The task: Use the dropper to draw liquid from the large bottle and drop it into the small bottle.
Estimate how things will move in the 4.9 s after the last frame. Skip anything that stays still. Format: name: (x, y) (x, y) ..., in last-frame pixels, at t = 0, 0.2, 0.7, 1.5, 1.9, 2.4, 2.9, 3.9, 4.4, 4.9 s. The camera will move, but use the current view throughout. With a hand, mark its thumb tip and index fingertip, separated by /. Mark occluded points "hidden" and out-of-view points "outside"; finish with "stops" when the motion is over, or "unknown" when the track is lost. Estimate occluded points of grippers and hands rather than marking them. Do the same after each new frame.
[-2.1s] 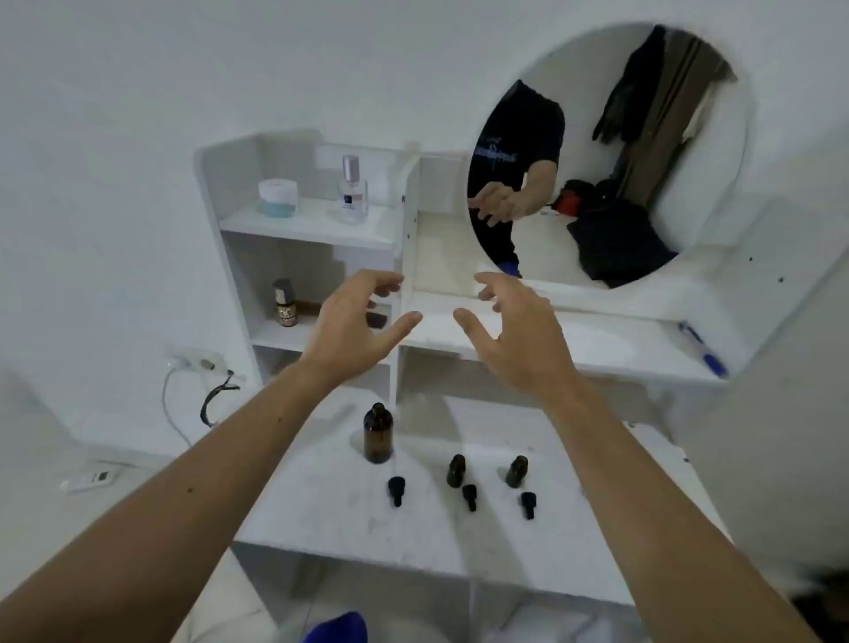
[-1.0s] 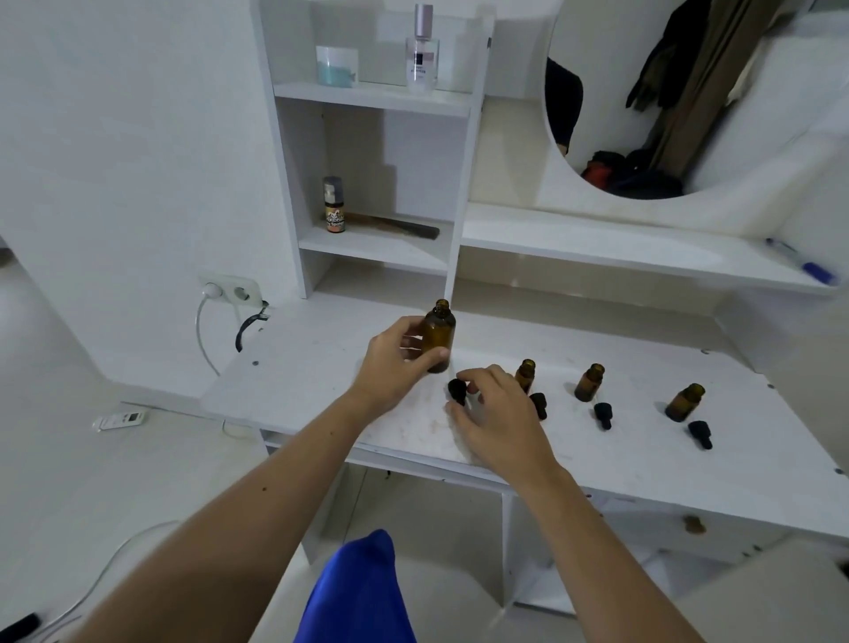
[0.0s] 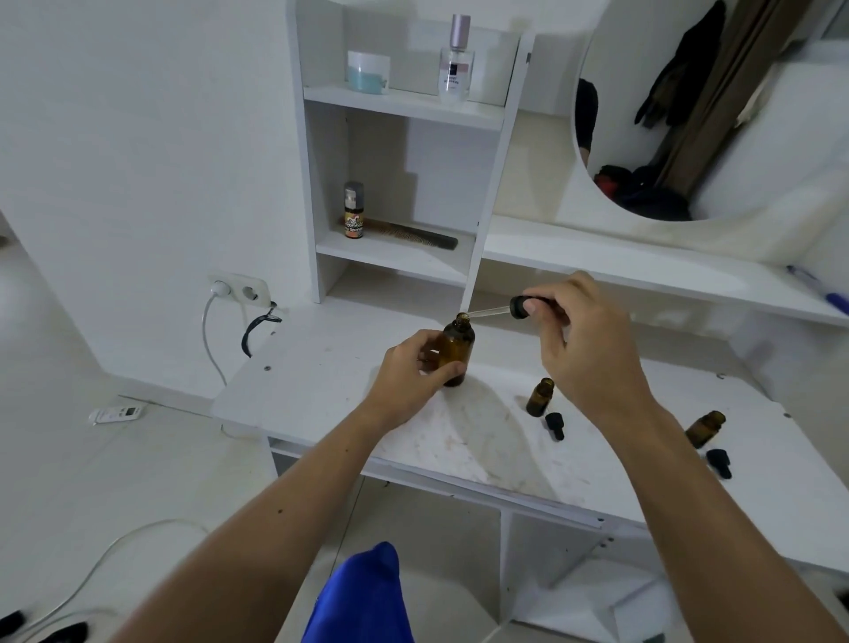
large glass dropper with black cap: (520, 308) (515, 305) (473, 295) (463, 314) (466, 305) (524, 245) (601, 316) (568, 352) stops
left hand: (460, 364)/(445, 337) (459, 364)/(444, 337) (461, 365)/(446, 336) (460, 363)/(445, 337) (461, 363)/(446, 335) (454, 365)/(429, 329) (524, 405)/(502, 370) (546, 404)/(539, 385) stops
right hand: (537, 302)/(528, 297) (530, 298)/(521, 295) (476, 284)/(469, 277) (465, 300)/(463, 300) (471, 292)/(462, 286) (537, 232)/(530, 224) (615, 306)/(608, 299) (581, 344)/(576, 337) (572, 338)/(569, 347) (575, 343)/(566, 337)

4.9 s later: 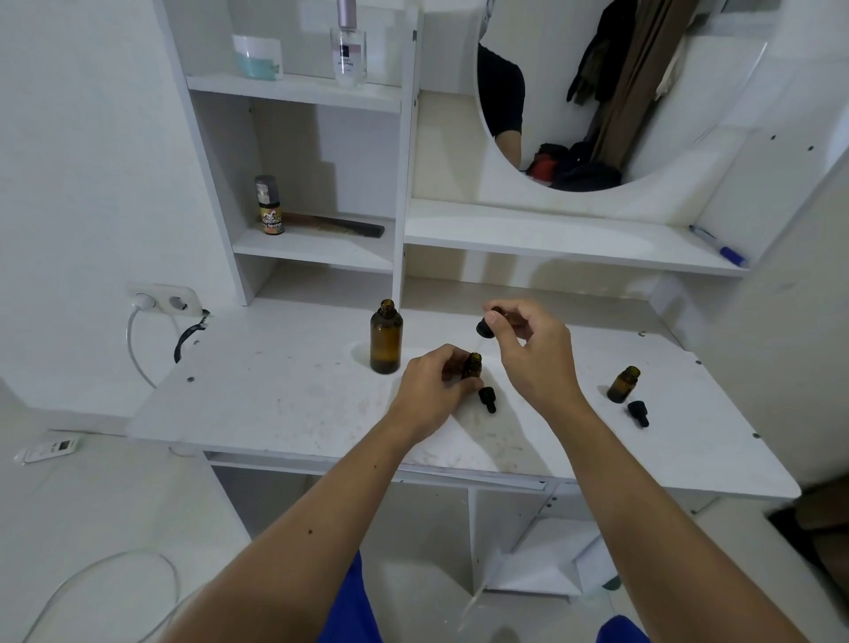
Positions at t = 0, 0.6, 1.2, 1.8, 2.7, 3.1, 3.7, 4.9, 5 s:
large glass dropper with black cap: (486, 327) (458, 254) (396, 262) (388, 298) (428, 228) (500, 272) (503, 310) (485, 332) (485, 332)
left hand: (478, 377)/(472, 362) (392, 378)/(380, 355) (396, 356)/(376, 327) (397, 358)/(380, 330) (400, 369)/(375, 335) (435, 395)/(403, 358) (483, 374)/(473, 359) stops
right hand: (495, 317)/(487, 312) (469, 241)/(464, 235) (401, 249)/(397, 243) (388, 284)/(388, 288) (436, 215)/(431, 206) (510, 261)/(505, 253) (511, 297)/(507, 291) (485, 325)/(490, 321) (487, 323)/(489, 319)

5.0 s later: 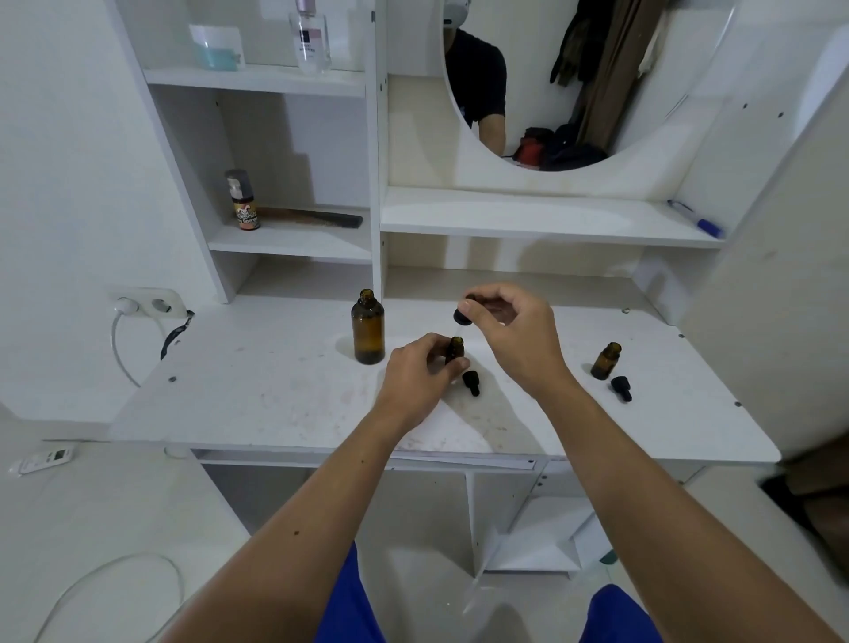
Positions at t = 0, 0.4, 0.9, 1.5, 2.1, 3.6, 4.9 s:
large glass dropper with black cap: (463, 316) (473, 275) (399, 232) (367, 276) (368, 293) (478, 267) (463, 315)
left hand: (467, 359)/(455, 345) (439, 382)/(422, 346) (367, 362)/(342, 335) (382, 350)/(358, 323) (382, 348)/(358, 323) (421, 378)/(399, 350) (459, 359)/(450, 344)
right hand: (464, 307)/(467, 303) (476, 265)/(476, 254) (404, 222)/(403, 212) (364, 262)/(365, 254) (364, 277)/(367, 281) (483, 251)/(483, 251) (466, 302)/(465, 310)

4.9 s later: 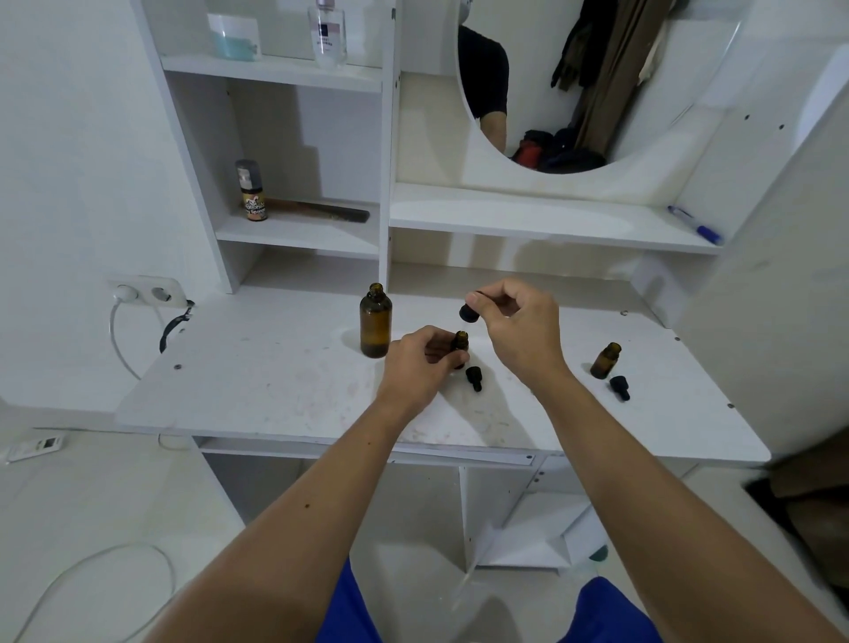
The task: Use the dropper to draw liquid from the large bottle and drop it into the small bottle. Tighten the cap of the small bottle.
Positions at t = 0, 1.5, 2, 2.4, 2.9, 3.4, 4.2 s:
large glass dropper with black cap: (470, 312) (398, 234) (378, 283) stops
small black dropper cap: (475, 378) (475, 378) (475, 378) (475, 378) (475, 378) (472, 377) (496, 334)
left hand: (464, 354)/(455, 339) (390, 347)/(361, 316) (377, 340)/(358, 317) (373, 343)/(358, 318) (386, 359)/(361, 338) (463, 359)/(449, 332) (460, 356)/(456, 338)
right hand: (474, 298)/(472, 306) (399, 221)/(393, 213) (377, 271)/(374, 264) (376, 278)/(379, 269) (470, 326)/(474, 317) (460, 388)/(478, 373) (510, 337)/(499, 326)

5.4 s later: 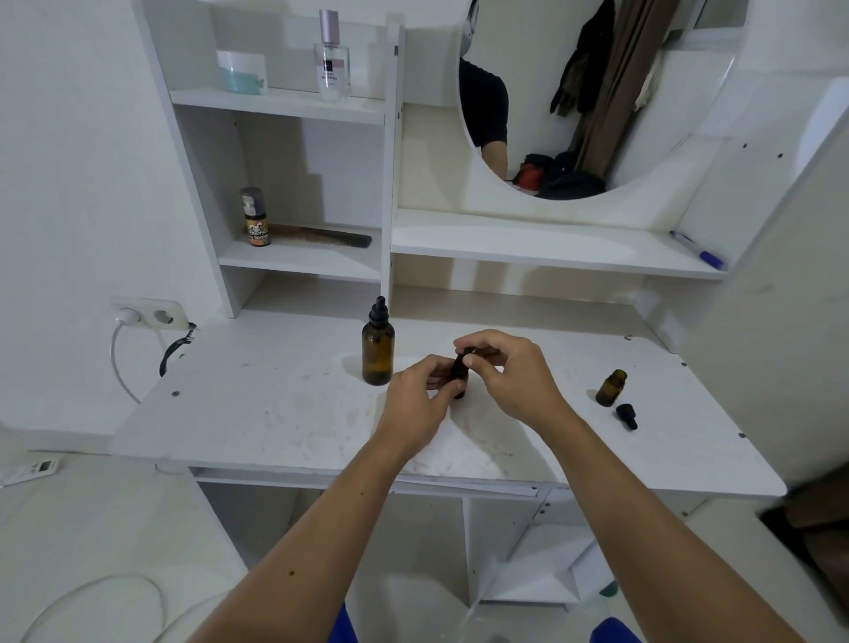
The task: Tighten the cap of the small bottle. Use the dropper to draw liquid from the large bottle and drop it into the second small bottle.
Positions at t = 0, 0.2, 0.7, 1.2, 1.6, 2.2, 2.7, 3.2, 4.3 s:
left hand: (460, 380)/(459, 365) (459, 381)/(460, 367) (458, 382)/(459, 368) (455, 382)/(459, 370) (458, 382)/(459, 368) (457, 381)/(459, 367) (458, 382)/(459, 366) (456, 383)/(456, 367) (385, 393)/(350, 368)
right hand: (473, 359)/(459, 345) (476, 360)/(460, 347) (466, 368)/(459, 349) (461, 368)/(464, 346) (468, 363)/(471, 343) (463, 367)/(470, 352) (464, 370)/(462, 344) (466, 369)/(461, 358) (398, 317)/(407, 295)

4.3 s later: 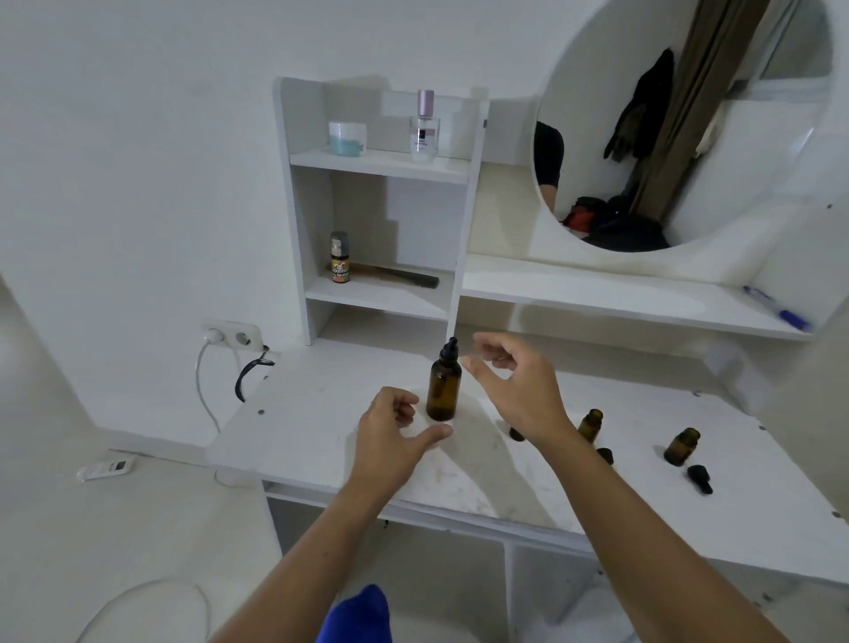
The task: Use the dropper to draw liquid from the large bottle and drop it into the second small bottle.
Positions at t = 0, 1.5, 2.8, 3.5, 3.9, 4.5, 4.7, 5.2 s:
large glass dropper with black cap: (450, 351) (463, 306) (649, 371) (617, 391) (620, 388) (582, 341) (527, 321) (476, 312)
left hand: (450, 429)/(416, 402) (454, 405)/(431, 378) (594, 434)/(584, 416) (587, 433)/(584, 420) (590, 434)/(577, 410) (483, 464)/(476, 431) (448, 432)/(422, 398) (451, 407)/(430, 378)
right hand: (467, 357)/(476, 336) (470, 297)/(467, 293) (662, 364)/(657, 359) (623, 386)/(617, 386) (624, 381)/(625, 379) (595, 336)/(595, 333) (538, 316)/(539, 311) (484, 305)/(485, 301)

